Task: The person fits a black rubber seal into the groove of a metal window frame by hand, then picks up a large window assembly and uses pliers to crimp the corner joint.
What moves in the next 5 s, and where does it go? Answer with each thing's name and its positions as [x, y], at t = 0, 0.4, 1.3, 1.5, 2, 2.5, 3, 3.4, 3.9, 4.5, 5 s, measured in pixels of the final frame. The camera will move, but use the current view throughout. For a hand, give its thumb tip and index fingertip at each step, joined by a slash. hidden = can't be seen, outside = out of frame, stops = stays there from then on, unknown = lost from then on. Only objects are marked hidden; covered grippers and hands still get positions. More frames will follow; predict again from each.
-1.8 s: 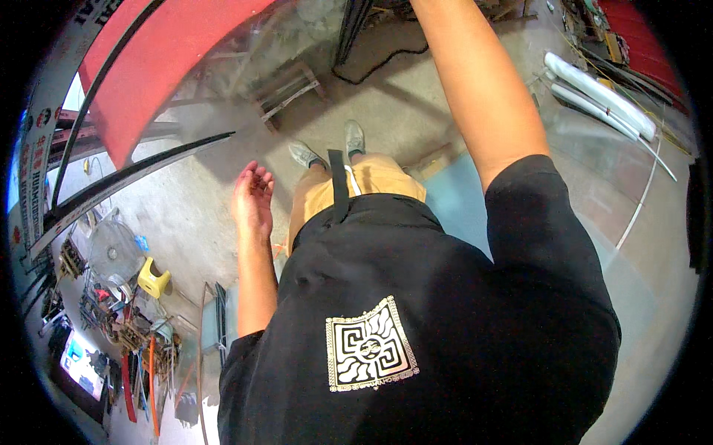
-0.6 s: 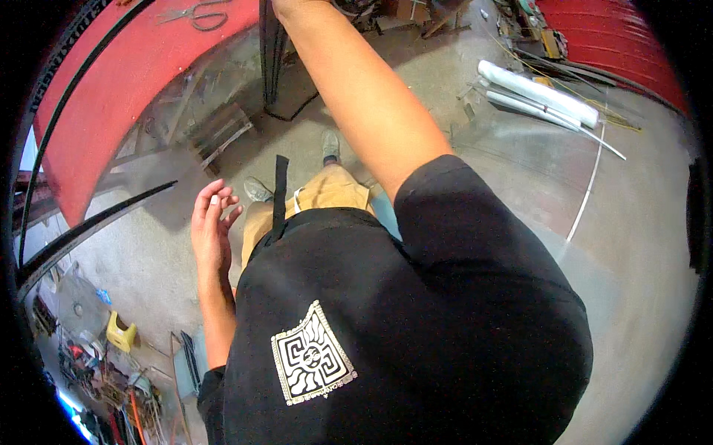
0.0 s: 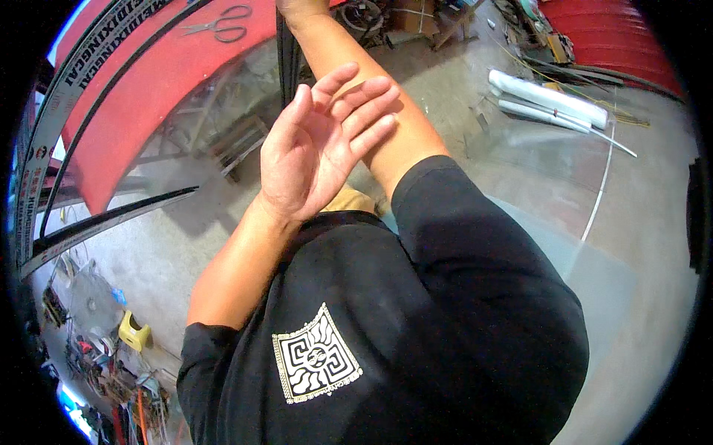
metal window frame with glass: [72, 89] [83, 77] [125, 50] [108, 79] [94, 107] [99, 101] [98, 93] [129, 65] [101, 94] [96, 109] [98, 111]
left hand: [316, 82]/[381, 73] [362, 85]/[423, 75] [149, 104]/[113, 81] [132, 114]/[104, 99] [49, 244]/[49, 278] [52, 223]/[39, 247] [54, 219]/[41, 246] [75, 212]/[74, 210] [85, 192]/[77, 196] [52, 237]/[43, 245] [52, 229]/[40, 241]

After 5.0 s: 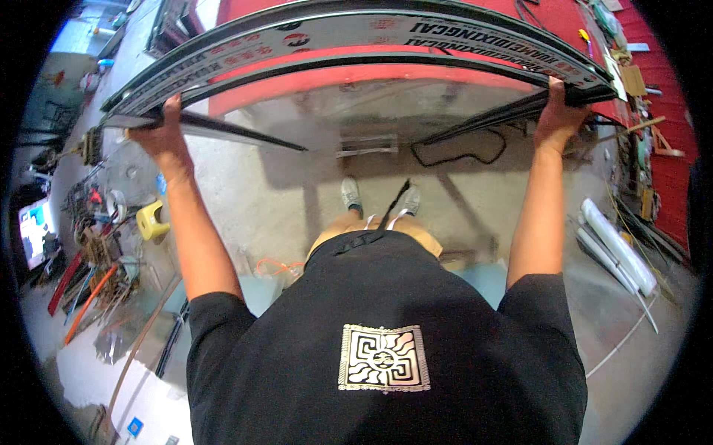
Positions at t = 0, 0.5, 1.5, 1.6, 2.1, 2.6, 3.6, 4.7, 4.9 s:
metal window frame with glass: [340, 36] [364, 37] [359, 38] [354, 38] [351, 47] [353, 63] [365, 186] [358, 182] [361, 191]
left hand: [177, 91]/[149, 90] [175, 93]/[147, 95] [165, 103]/[146, 102] [163, 105]/[144, 105] [154, 121]/[138, 118] [171, 125]/[145, 125] [182, 215]/[183, 190] [185, 215]/[175, 193] [186, 222]/[180, 197]
right hand: [552, 74]/[574, 72] [546, 72]/[571, 68] [541, 73]/[577, 69] [543, 75]/[578, 69] [549, 82]/[579, 72] [553, 105]/[587, 77] [559, 196]/[556, 168] [557, 191]/[561, 160] [553, 196]/[561, 172]

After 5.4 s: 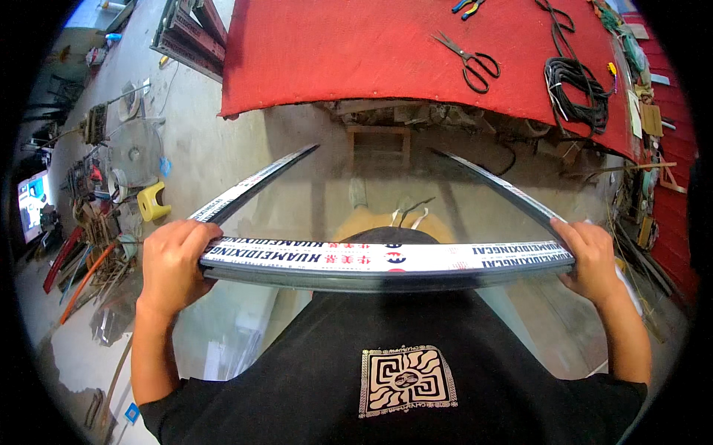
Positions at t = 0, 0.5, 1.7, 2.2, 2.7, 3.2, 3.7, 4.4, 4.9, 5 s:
metal window frame with glass: [392, 263] [390, 264] [406, 108] [473, 124] [467, 171] [473, 155] [443, 115] [459, 78] [450, 77] [449, 75]
blue and yellow handled pliers: [470, 6] [470, 6] [470, 6] [470, 6] [470, 6] [479, 6] [523, 51] [645, 165] [609, 138] [631, 141]
left hand: [212, 257]/[213, 239] [213, 257]/[215, 237] [266, 136]/[260, 111] [396, 149]/[382, 120] [384, 169]/[397, 140] [402, 157]/[408, 130] [398, 130]/[392, 107] [425, 91]/[406, 70] stops
right hand: [560, 261]/[564, 237] [563, 262]/[564, 240] [506, 149]/[520, 118] [535, 151]/[543, 110] [464, 28]/[463, 8] [462, 23]/[469, 14] [528, 49]/[519, 52] [627, 194]/[659, 182] [601, 184]/[623, 155] [620, 182]/[649, 156]

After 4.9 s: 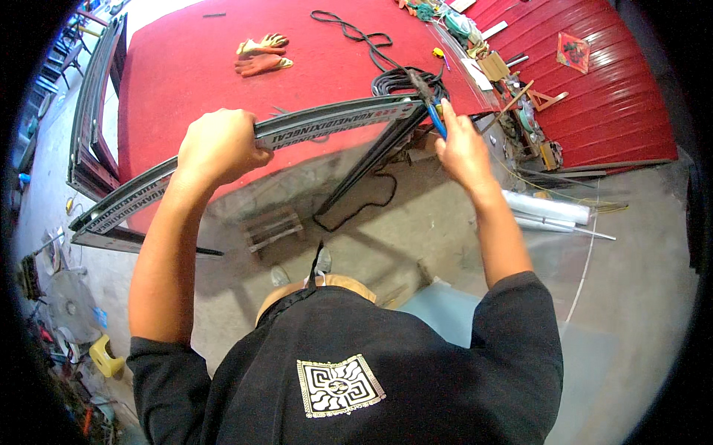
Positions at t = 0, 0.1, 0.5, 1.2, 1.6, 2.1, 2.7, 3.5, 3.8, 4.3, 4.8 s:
metal window frame with glass: [273, 133] [271, 133] [278, 130] [253, 144] [213, 149] [215, 154] [176, 182] [201, 154] [202, 153] [202, 181] [194, 197]
blue and yellow handled pliers: [430, 102] [446, 89] [454, 89] [444, 91] [421, 73] [342, 59] [328, 56] [320, 56] [320, 57] [109, 225] [77, 222]
left hand: [258, 153]/[243, 145] [258, 153]/[243, 143] [260, 153]/[246, 145] [264, 150]/[245, 142] [273, 154]/[260, 139] [180, 180]/[172, 132] [124, 216]/[85, 200] [122, 206]/[80, 219] [124, 213]/[96, 206] [137, 215]/[109, 211] [139, 221]/[110, 215]
right hand: [444, 139]/[448, 104] [455, 124]/[465, 86] [454, 130]/[461, 95] [441, 120]/[460, 86] [408, 100]/[432, 67] [341, 89]/[356, 56] [326, 85]/[339, 56] [320, 86]/[333, 55] [320, 88]/[333, 57] [138, 262]/[111, 202] [101, 270]/[77, 220]

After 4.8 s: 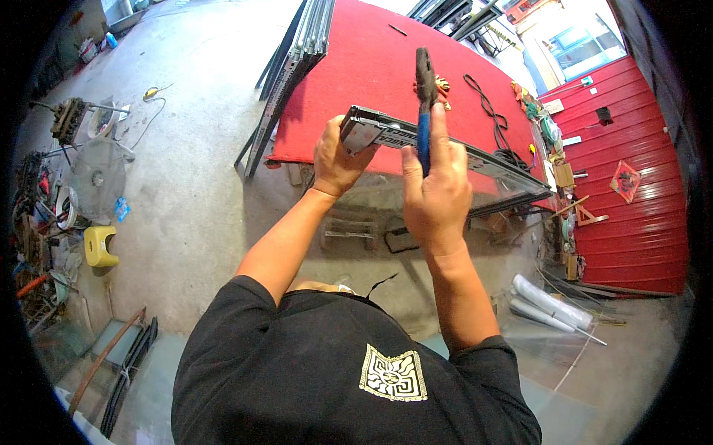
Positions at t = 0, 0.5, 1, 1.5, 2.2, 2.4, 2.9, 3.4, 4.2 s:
metal window frame with glass: [474, 164] [470, 161] [461, 155] [447, 158] [460, 154] [457, 152] [454, 153] [461, 154] [475, 160]
blue and yellow handled pliers: [424, 106] [409, 116] [399, 120] [526, 132] [509, 137] [520, 157] [513, 162] [520, 167] [541, 218]
left hand: [379, 144]/[353, 119] [378, 145]/[349, 121] [376, 143]/[346, 120] [369, 148]/[336, 124] [449, 165]/[438, 149] [444, 164]/[434, 149] [439, 161]/[432, 147] [444, 164]/[436, 147] [497, 180]/[494, 155]
right hand: [406, 151]/[439, 108] [399, 159]/[425, 111] [400, 169]/[418, 119] [513, 154]/[537, 141] [503, 160]/[519, 138] [512, 183]/[526, 160] [505, 194]/[517, 171] [512, 195]/[524, 173] [529, 234]/[543, 222]

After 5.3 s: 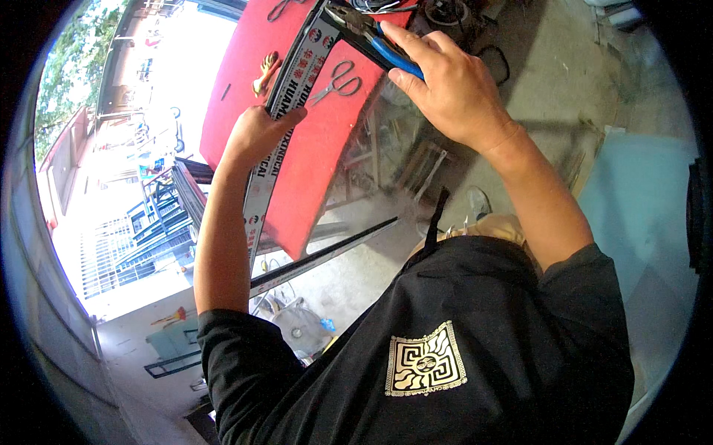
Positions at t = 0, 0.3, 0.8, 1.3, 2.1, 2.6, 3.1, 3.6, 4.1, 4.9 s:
metal window frame with glass: [278, 139] [278, 140] [287, 117] [288, 115] [291, 112] [297, 109] [295, 110] [294, 108] [290, 106] [286, 108]
blue and yellow handled pliers: [373, 39] [376, 38] [340, 4] outside [300, 11] [288, 67] [290, 75] [289, 75] outside outside
left hand: [302, 115]/[281, 123] [304, 116]/[286, 125] [306, 118]/[276, 81] [300, 119]/[278, 61] [304, 121]/[293, 66] [308, 123]/[292, 81] [305, 121]/[294, 94] [300, 119]/[290, 91] [299, 119]/[287, 64] [297, 118]/[285, 63]
right hand: [395, 75]/[393, 30] [395, 73]/[392, 27] [363, 9]/outside outside [348, 9]/outside [325, 51]/[299, 42] [325, 57]/[304, 47] [322, 59]/[301, 46] outside outside

